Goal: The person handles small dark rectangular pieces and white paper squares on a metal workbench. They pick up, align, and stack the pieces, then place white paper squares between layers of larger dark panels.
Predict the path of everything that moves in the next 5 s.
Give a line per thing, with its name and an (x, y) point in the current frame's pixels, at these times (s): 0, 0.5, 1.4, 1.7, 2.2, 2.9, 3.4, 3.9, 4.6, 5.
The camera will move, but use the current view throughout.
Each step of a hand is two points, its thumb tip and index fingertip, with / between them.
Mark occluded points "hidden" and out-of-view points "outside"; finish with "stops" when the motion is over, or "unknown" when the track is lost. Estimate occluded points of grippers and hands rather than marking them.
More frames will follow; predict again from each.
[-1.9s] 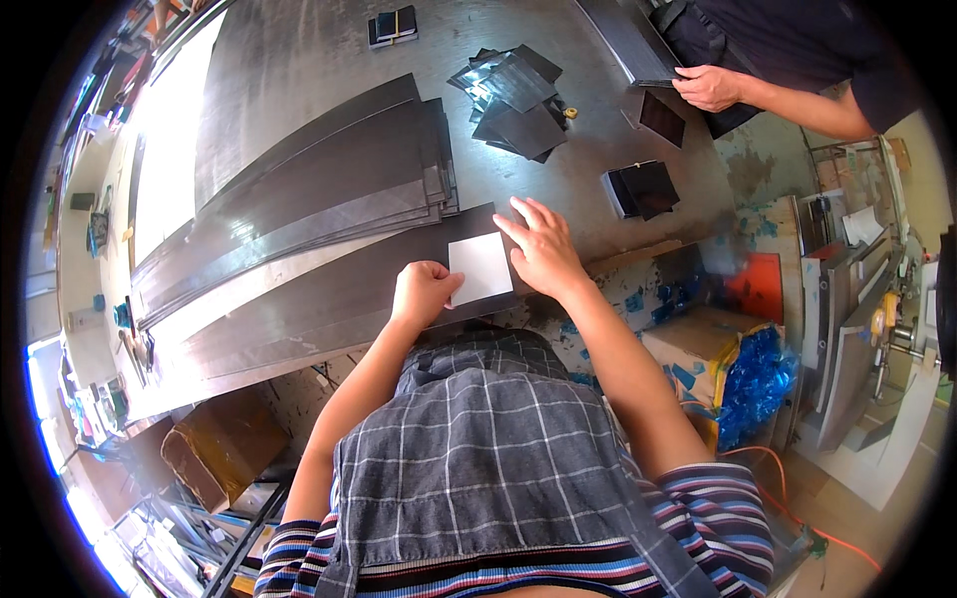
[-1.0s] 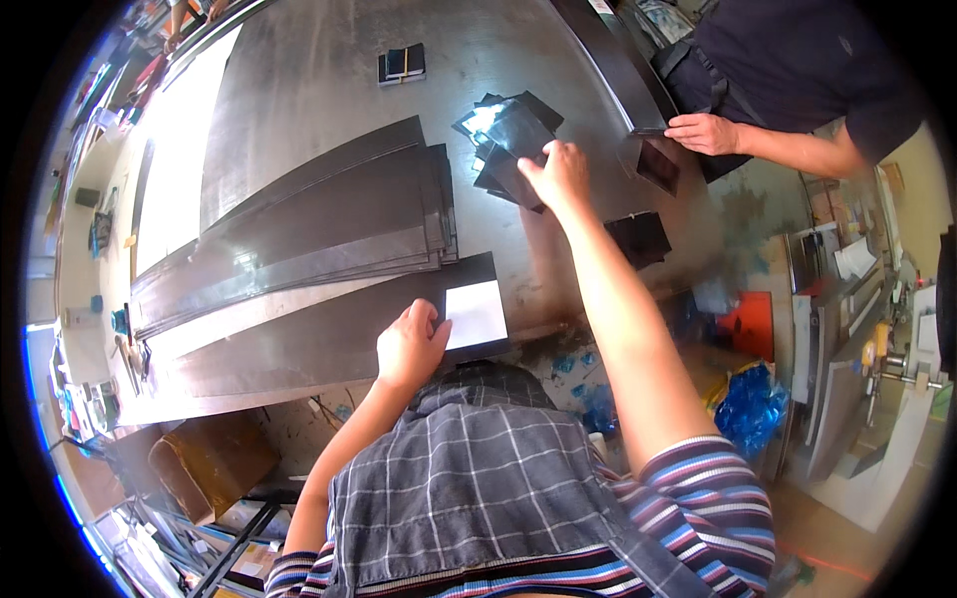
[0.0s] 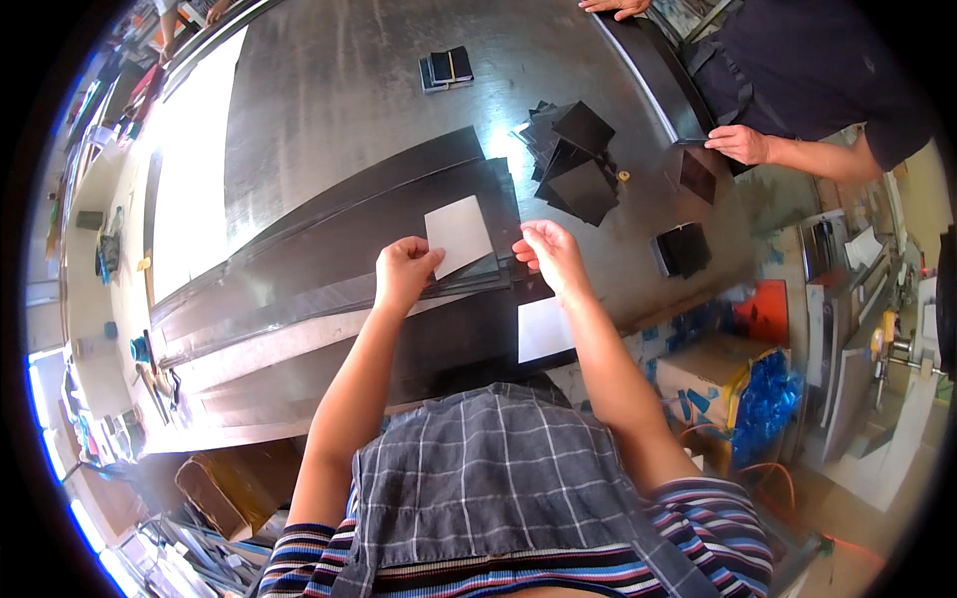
white square with dark back: (458, 236) (463, 235) (462, 238) (463, 235) (484, 252) (543, 326) stops
white square with dark back: hidden hidden hidden hidden hidden hidden (577, 182) (588, 153) (540, 179) (430, 189)
long dark panel: (329, 284) (329, 284) (329, 284) (329, 284) (308, 303) (358, 378) (389, 355) stops
long dark panel: hidden hidden hidden hidden hidden hidden (340, 278) (340, 278) (327, 247) (321, 242)
stack of long dark panels: (329, 242) (329, 242) (329, 242) (329, 242) (329, 242) (329, 242) (329, 242) (329, 242) (324, 221) (328, 210)
left hand: (440, 254)/(433, 259) (444, 238)/(434, 250) (445, 244)/(421, 233) (443, 245)/(423, 237) (334, 321)/(330, 298) (387, 396)/(382, 373) (385, 379)/(379, 360) (453, 313)/(449, 284) (459, 252)/(439, 201) (420, 206)/(414, 199)
right hand: (524, 229)/(521, 229) (511, 242)/(507, 239) (506, 233)/(500, 224) (500, 217)/(499, 219) (532, 241)/(523, 238) (575, 315)/(573, 317) (581, 198)/(612, 186) (604, 186)/(612, 175) (570, 189)/(569, 178) (499, 143)/(490, 144)

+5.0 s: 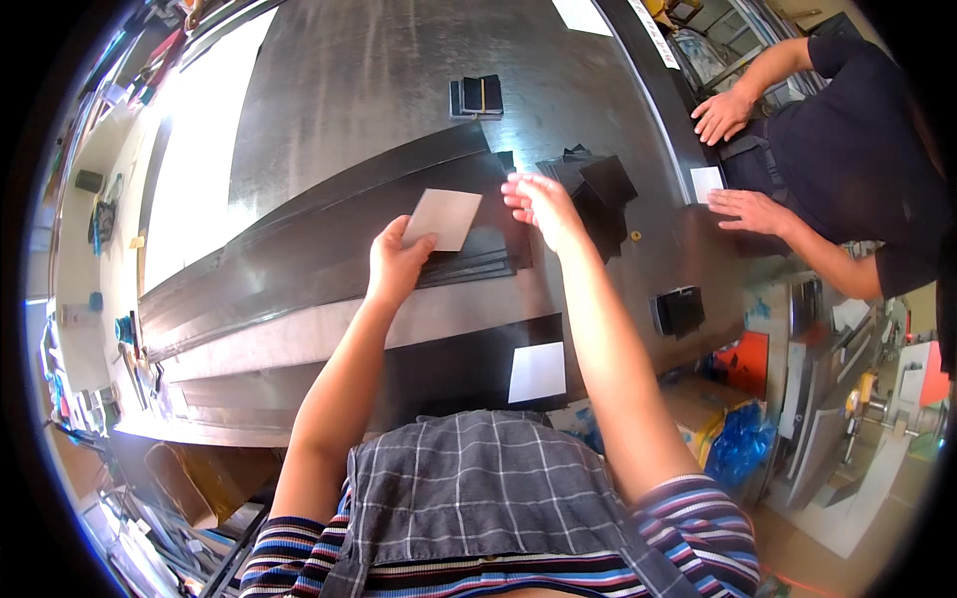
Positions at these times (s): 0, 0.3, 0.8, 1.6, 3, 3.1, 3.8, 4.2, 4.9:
white square with dark back: (443, 220) (433, 231) (446, 234) (496, 219) (541, 302) (541, 314) (540, 379) stops
white square with dark back: hidden hidden hidden hidden hidden hidden (572, 214) (609, 177) (459, 239)
long dark panel: (329, 262) (329, 262) (334, 252) (358, 245) (359, 328) (360, 342) (400, 394) stops
left hand: (431, 238)/(425, 229) (420, 244)/(420, 239) (436, 251)/(433, 242) (472, 225)/(465, 233) (207, 356)/(217, 340) (202, 370)/(208, 357) (258, 397)/(232, 398) (284, 369)/(257, 353) (446, 248)/(447, 244)
right hand: (517, 182)/(508, 180) (501, 158)/(499, 154) (507, 183)/(519, 177) (536, 195)/(525, 217) (568, 302)/(565, 302) (565, 318)/(565, 322) (587, 230)/(609, 217) (611, 194)/(622, 187) (556, 178)/(536, 191)

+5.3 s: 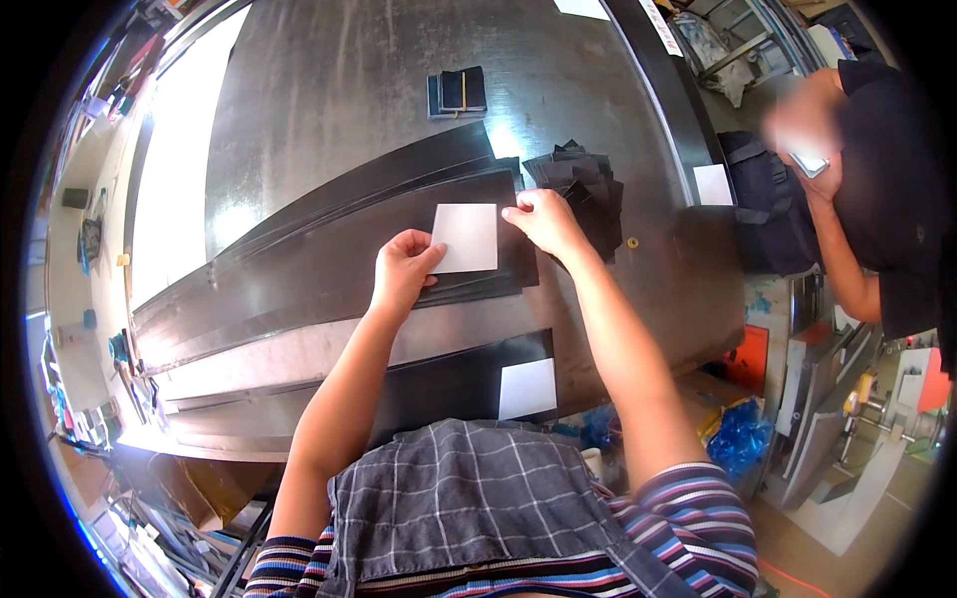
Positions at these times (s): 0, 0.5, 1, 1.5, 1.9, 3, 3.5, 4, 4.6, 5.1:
white square with dark back: (526, 389) (526, 389) (526, 389) (526, 389) (526, 389) (526, 389) (568, 350) (572, 345) (578, 338) (524, 381)
white square with dark back: (465, 238) (490, 234) (488, 238) (523, 221) (499, 240) (439, 276) stops
long dark panel: (392, 401) (392, 401) (392, 401) (392, 401) (392, 401) (392, 401) (281, 408) (239, 403) (259, 413) (200, 437)
long dark panel: (329, 275) (333, 273) (332, 280) (289, 284) (253, 293) stops
left hand: (444, 244)/(440, 248) (463, 238)/(456, 246) (459, 247)/(448, 243) (295, 324)/(326, 308) (259, 374)/(247, 371) (200, 423)/(187, 416) (186, 404)/(182, 402) (162, 404)/(162, 409) (187, 399)/(178, 390) (160, 363)/(151, 357)
right hand: (506, 206)/(516, 214) (529, 204)/(516, 224) (507, 230)/(505, 234) (551, 224)/(547, 213) (526, 247)/(541, 224) (388, 332)/(393, 310) (597, 328)/(599, 332) (612, 329)/(618, 330) (613, 333)/(615, 326) (531, 340)/(551, 319)

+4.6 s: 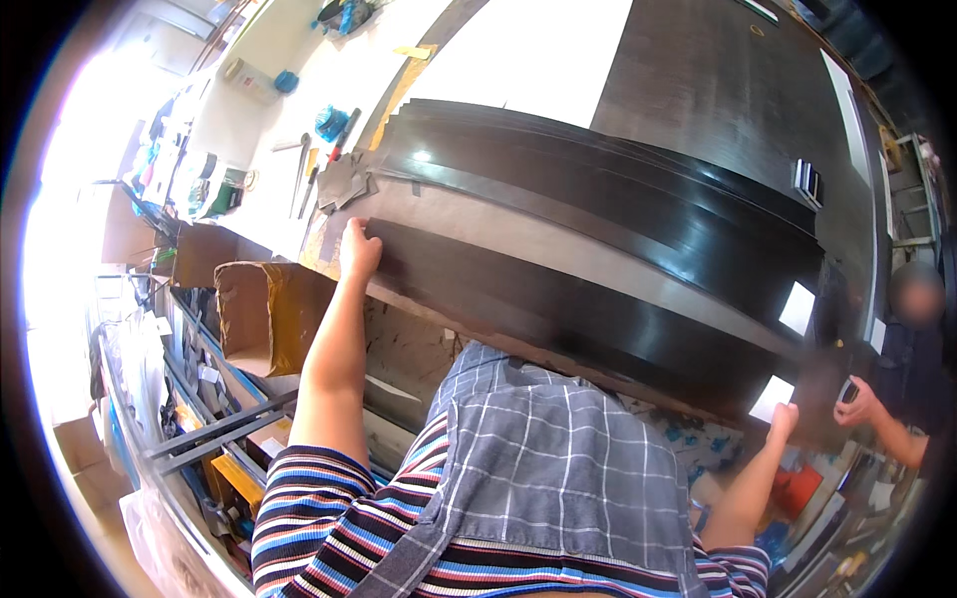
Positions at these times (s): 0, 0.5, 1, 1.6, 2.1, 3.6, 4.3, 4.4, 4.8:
small white square with dark back: hidden hidden hidden (348, 185) (401, 261) (393, 254) (382, 251) stops
small white square with dark back: hidden hidden hidden hidden hidden (372, 193) (449, 178) stops
long dark panel: (561, 314) (498, 295) stops
long dark panel: (598, 206) (598, 206) (598, 206) (598, 206) (598, 206) (598, 206) (598, 206) (598, 206) (609, 223)
left hand: (370, 240)/(363, 225) (356, 184)/(344, 172) (371, 194)/(362, 168) (363, 189)/(354, 171) (365, 237)/(372, 239) (362, 203)/(361, 177) (401, 160)/(417, 143) (410, 151)/(425, 139) (416, 158)/(419, 149)
right hand: (780, 410)/(781, 406) (761, 382)/(776, 375) (585, 299)/(598, 282) (492, 279)/(499, 265) (426, 269)/(433, 275) (405, 283)/(410, 262) (458, 179)/(460, 191) (465, 174)/(469, 186) (457, 174)/(464, 182)

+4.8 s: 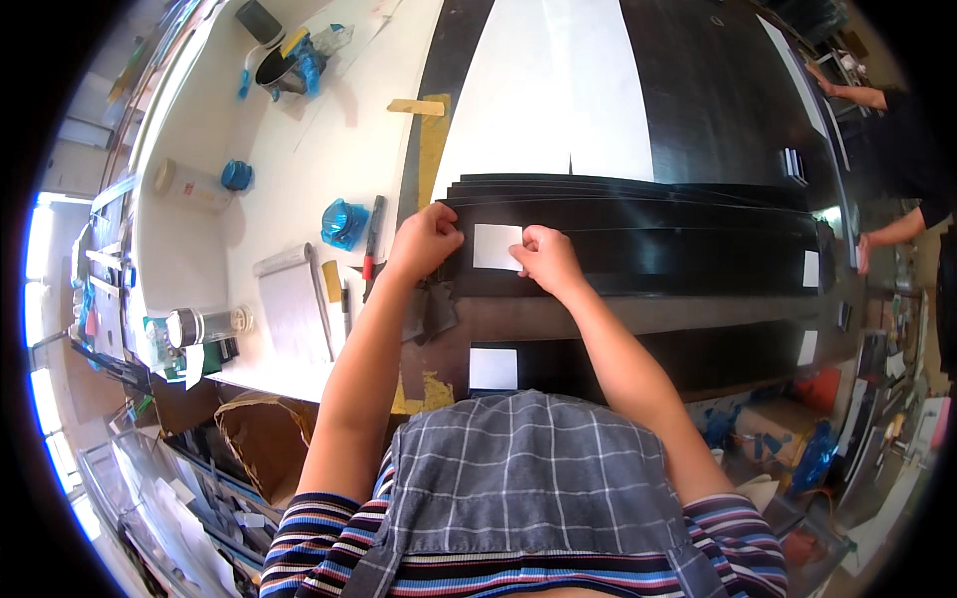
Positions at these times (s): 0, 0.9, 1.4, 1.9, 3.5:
white square with dark back: (812, 269) (812, 269) (812, 269) (807, 270) (804, 339)
small white square with dark back: (498, 247) (482, 259) (479, 260) (487, 245) hidden
long dark panel: (665, 259) (654, 260) (653, 261) (676, 264) (683, 377)
left hand: (458, 240)/(454, 228) (450, 218)/(456, 248) (467, 252)/(459, 256) (461, 245)/(458, 223) (490, 355)/(469, 326)
right hand: (512, 248)/(521, 255) (497, 260)/(505, 267) (494, 259)/(502, 266) (561, 299)/(548, 313) (741, 352)/(737, 362)

